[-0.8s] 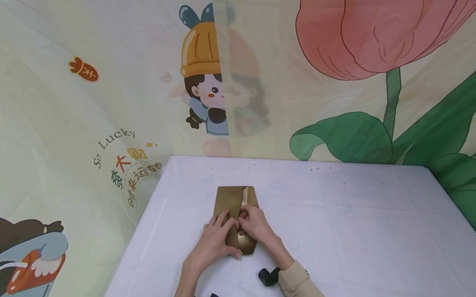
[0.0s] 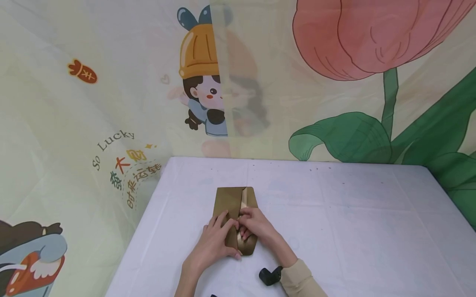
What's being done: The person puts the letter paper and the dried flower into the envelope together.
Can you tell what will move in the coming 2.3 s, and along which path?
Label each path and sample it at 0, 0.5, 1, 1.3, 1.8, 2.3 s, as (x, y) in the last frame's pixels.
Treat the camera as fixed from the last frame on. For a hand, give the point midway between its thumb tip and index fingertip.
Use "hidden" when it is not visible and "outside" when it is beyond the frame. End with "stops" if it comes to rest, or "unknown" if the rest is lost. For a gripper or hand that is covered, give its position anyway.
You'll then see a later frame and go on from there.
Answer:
right hand: (235, 219) (237, 217) (241, 217) (241, 216) (239, 221) (254, 217)

